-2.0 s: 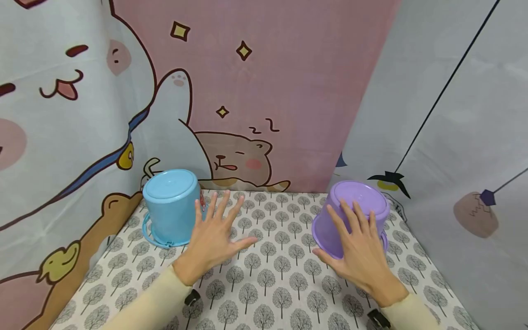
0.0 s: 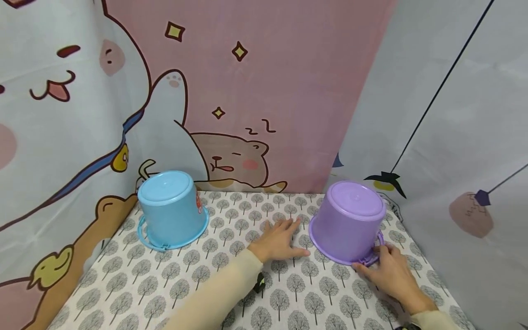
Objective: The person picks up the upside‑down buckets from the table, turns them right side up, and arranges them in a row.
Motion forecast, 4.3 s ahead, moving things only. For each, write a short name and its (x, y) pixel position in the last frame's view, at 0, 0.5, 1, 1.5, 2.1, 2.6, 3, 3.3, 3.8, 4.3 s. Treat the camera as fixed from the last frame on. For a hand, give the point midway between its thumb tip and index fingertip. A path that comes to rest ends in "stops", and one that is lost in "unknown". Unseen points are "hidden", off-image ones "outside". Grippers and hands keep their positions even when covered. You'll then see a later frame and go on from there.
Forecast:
purple plastic bucket: (347, 222) (347, 222) (345, 221) (345, 217) (340, 207) (338, 202) (327, 204) (321, 205) (316, 213) (313, 212)
left hand: (312, 234) (321, 233) (321, 232) (323, 226) (316, 215) (311, 204) (303, 204) (297, 204) (291, 211) (285, 212)
right hand: (372, 255) (371, 254) (367, 252) (368, 248) (369, 241) (366, 240) (362, 236) (358, 234) (359, 235) (354, 232)

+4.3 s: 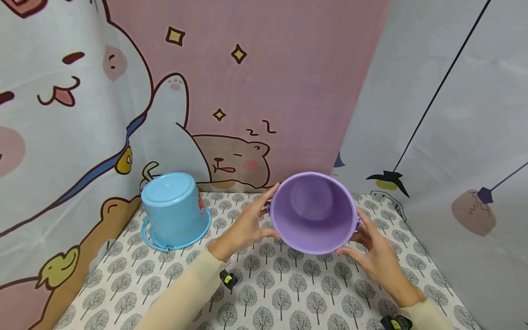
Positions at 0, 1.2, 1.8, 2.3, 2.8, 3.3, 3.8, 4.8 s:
purple plastic bucket: (314, 211) (319, 200) (323, 204) stops
left hand: (285, 212) (294, 195) (301, 194) (294, 196) (270, 206) (237, 211) (196, 223) (165, 229)
right hand: (355, 231) (361, 199) (363, 198) (365, 194) (351, 202) (289, 214) (250, 217) (216, 221)

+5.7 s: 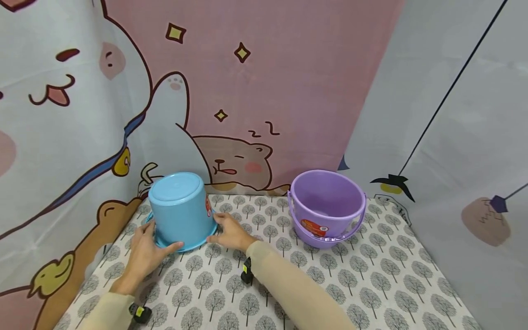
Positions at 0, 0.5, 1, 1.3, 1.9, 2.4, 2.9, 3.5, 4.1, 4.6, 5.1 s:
light blue plastic bucket: (182, 212) (183, 214) (182, 210) (184, 209) (187, 204) (197, 197) (209, 212) (216, 207) (221, 203) (228, 202) (233, 204)
left hand: (172, 231) (172, 232) (169, 228) (167, 228) (170, 224) (171, 220) (189, 223) (192, 224) (197, 220) (208, 214) (215, 212)
right hand: (216, 226) (216, 225) (216, 223) (218, 222) (225, 220) (237, 218) (246, 204) (256, 200) (257, 196) (262, 193) (262, 194)

